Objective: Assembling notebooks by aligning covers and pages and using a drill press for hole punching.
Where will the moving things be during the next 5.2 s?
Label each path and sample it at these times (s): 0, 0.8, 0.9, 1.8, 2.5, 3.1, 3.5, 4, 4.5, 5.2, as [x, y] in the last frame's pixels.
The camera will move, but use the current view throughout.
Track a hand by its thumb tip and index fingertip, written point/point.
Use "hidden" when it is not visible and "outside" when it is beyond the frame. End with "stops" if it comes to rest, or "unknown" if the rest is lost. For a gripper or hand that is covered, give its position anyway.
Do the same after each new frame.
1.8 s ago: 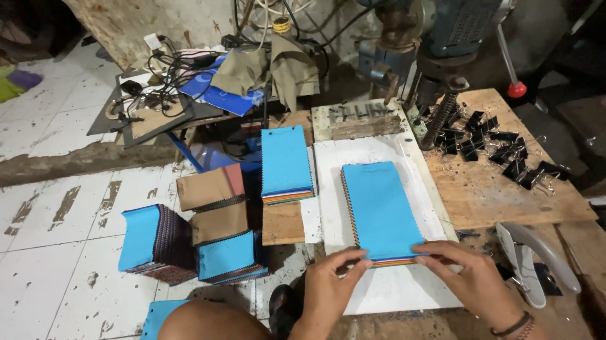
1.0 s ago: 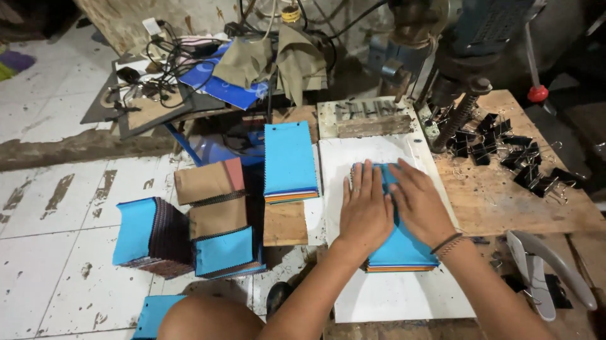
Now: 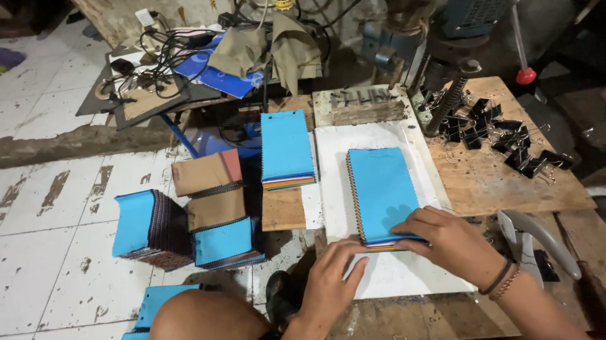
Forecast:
black binder clip: hidden hidden hidden hidden hidden hidden hidden [525, 148] [523, 166] [415, 259]
left hand: [365, 261]/[363, 249] [370, 259]/[371, 247] [369, 259]/[372, 247] [375, 256]/[373, 239] [356, 254]/[354, 227] [358, 241]/[365, 245] [378, 240]/[372, 257] [373, 234]/[369, 256] stops
right hand: [400, 247]/[393, 230] [400, 248]/[395, 232] [400, 245]/[395, 232] [397, 227]/[401, 227] [391, 248]/[394, 231] [394, 241]/[394, 225] [396, 250]/[398, 233] [515, 148]/[524, 129] [552, 164]/[533, 160] [425, 262]/[426, 271]

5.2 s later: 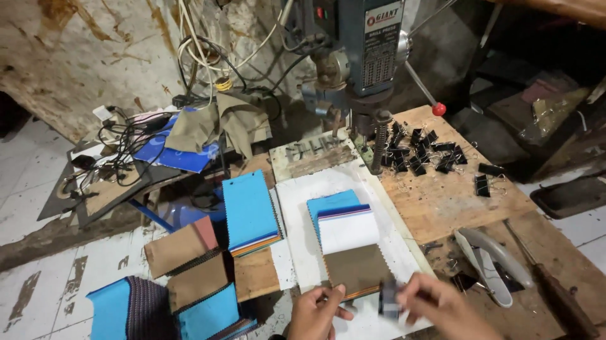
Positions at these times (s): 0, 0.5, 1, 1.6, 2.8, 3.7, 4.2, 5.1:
black binder clip: [389, 300] [354, 325] [358, 327] [355, 332] [355, 326] [358, 311] [369, 301] [370, 303]
left hand: [342, 284]/[343, 303] [343, 286]/[342, 306] [344, 288]/[341, 307] [346, 290]/[348, 305] [343, 287]/[340, 312] [346, 290]/[343, 307] [349, 292]/[344, 316] [348, 293]/[346, 311]
right hand: [399, 301]/[402, 311] [360, 316]/[374, 333] [367, 312]/[369, 322] [364, 315]/outside [372, 323]/outside [377, 307]/[365, 324] [379, 305]/[362, 310] [383, 302]/[365, 313]

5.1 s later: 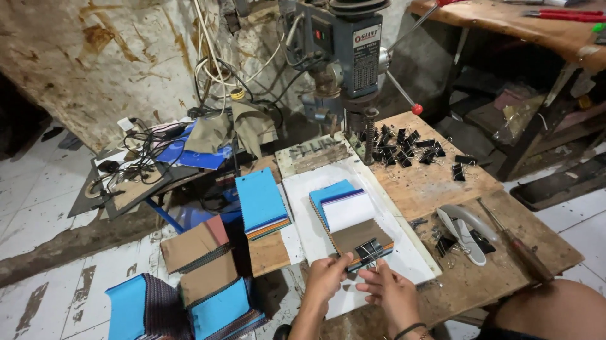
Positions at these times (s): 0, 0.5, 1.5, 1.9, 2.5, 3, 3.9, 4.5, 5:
blue-topped fabric swatch stack: [349, 223] [351, 223] [350, 223] [349, 221] [354, 222] [368, 239] stops
grey and white stapler: [465, 232] [465, 232] [465, 232] [465, 232] [456, 229] [362, 208] [361, 208] [363, 212] [361, 207]
left hand: [350, 254]/[349, 269] [353, 257]/[348, 275] [319, 214]/[319, 210] [327, 224]/[329, 224] [322, 194]/[313, 184] [327, 209]/[324, 206] [330, 207]/[331, 208] stops
right hand: [380, 260]/[365, 272] [379, 261]/[362, 271] [378, 200]/[370, 191] [376, 208]/[368, 209] [452, 224]/[454, 197] [349, 201]/[354, 203] [336, 202]/[353, 205] [336, 204]/[353, 207] [345, 208]/[353, 209]

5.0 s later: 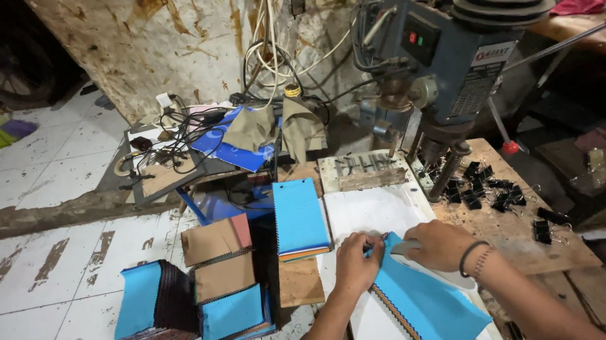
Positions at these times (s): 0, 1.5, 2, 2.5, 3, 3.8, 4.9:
blue-topped fabric swatch stack: [423, 291] [423, 290] [423, 289] [405, 287] [403, 285] [411, 295] [405, 285]
grey and white stapler: [428, 260] [414, 255] [419, 260] [412, 260] [401, 255] [406, 263] [412, 260]
left hand: [380, 241]/[379, 244] [378, 240]/[375, 243] [377, 241]/[376, 245] [378, 242]/[376, 246] [375, 240]/[371, 250] [379, 241]/[376, 251] [387, 234]/[392, 229]
right hand: [403, 252]/[410, 253] [398, 253]/[407, 256] [388, 246]/[408, 250] [396, 261]/[397, 245] [399, 266]/[401, 241] [396, 252]/[396, 250] [396, 255]/[390, 242]

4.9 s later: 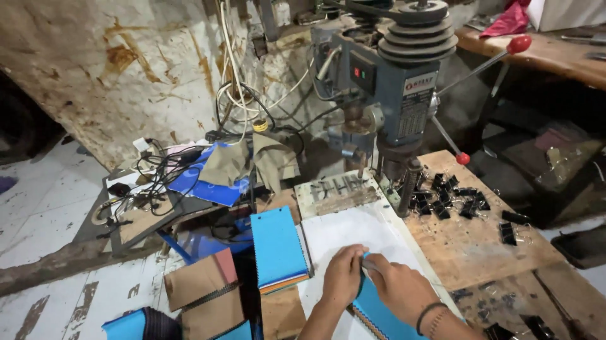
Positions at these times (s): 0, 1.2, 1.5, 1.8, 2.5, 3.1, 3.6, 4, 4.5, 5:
blue-topped fabric swatch stack: [386, 302] [396, 309] [396, 314] [395, 313] [395, 312] [401, 307] [401, 307] [401, 307] [401, 307] [397, 310]
grey and white stapler: [383, 276] [383, 277] [386, 278] [387, 281] [392, 272] [495, 296] [497, 294] [494, 293] [500, 301] [511, 300]
left hand: [361, 253]/[367, 247] [357, 251]/[368, 251] [357, 252]/[367, 250] [357, 254]/[366, 251] [357, 253]/[366, 251] [348, 228]/[318, 218] [418, 230]/[400, 219] [378, 221]/[346, 213] [395, 242]/[392, 236] [387, 324]/[352, 308]
right hand: [371, 272]/[365, 260] [375, 276]/[368, 257] [375, 270]/[371, 258] [371, 262]/[367, 253] [382, 262]/[378, 248] [483, 273]/[471, 260] [485, 276]/[476, 266] [482, 276]/[473, 267] [485, 281]/[475, 267] [432, 308]/[425, 305]

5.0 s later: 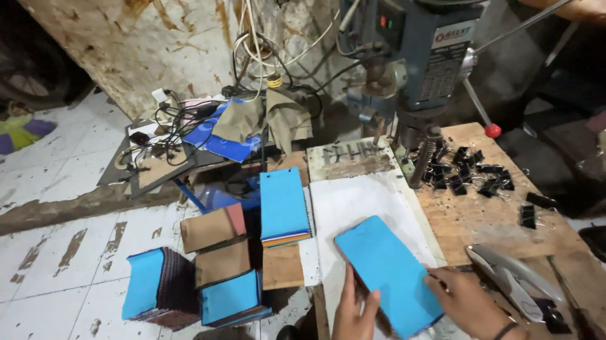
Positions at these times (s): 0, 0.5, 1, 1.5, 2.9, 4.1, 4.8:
blue-topped fabric swatch stack: [390, 274] [376, 265] [377, 261] [371, 249] [371, 189] stops
left hand: [376, 284]/[346, 267] [357, 306]/[354, 280] [343, 307]/[344, 289] [318, 284]/[316, 272] [343, 214]/[338, 193] [342, 214]/[332, 196] [347, 208]/[342, 199]
right hand: [425, 277]/[420, 273] [384, 247]/[381, 217] [404, 335]/[399, 312] [414, 285]/[406, 266] [417, 206]/[418, 191] stops

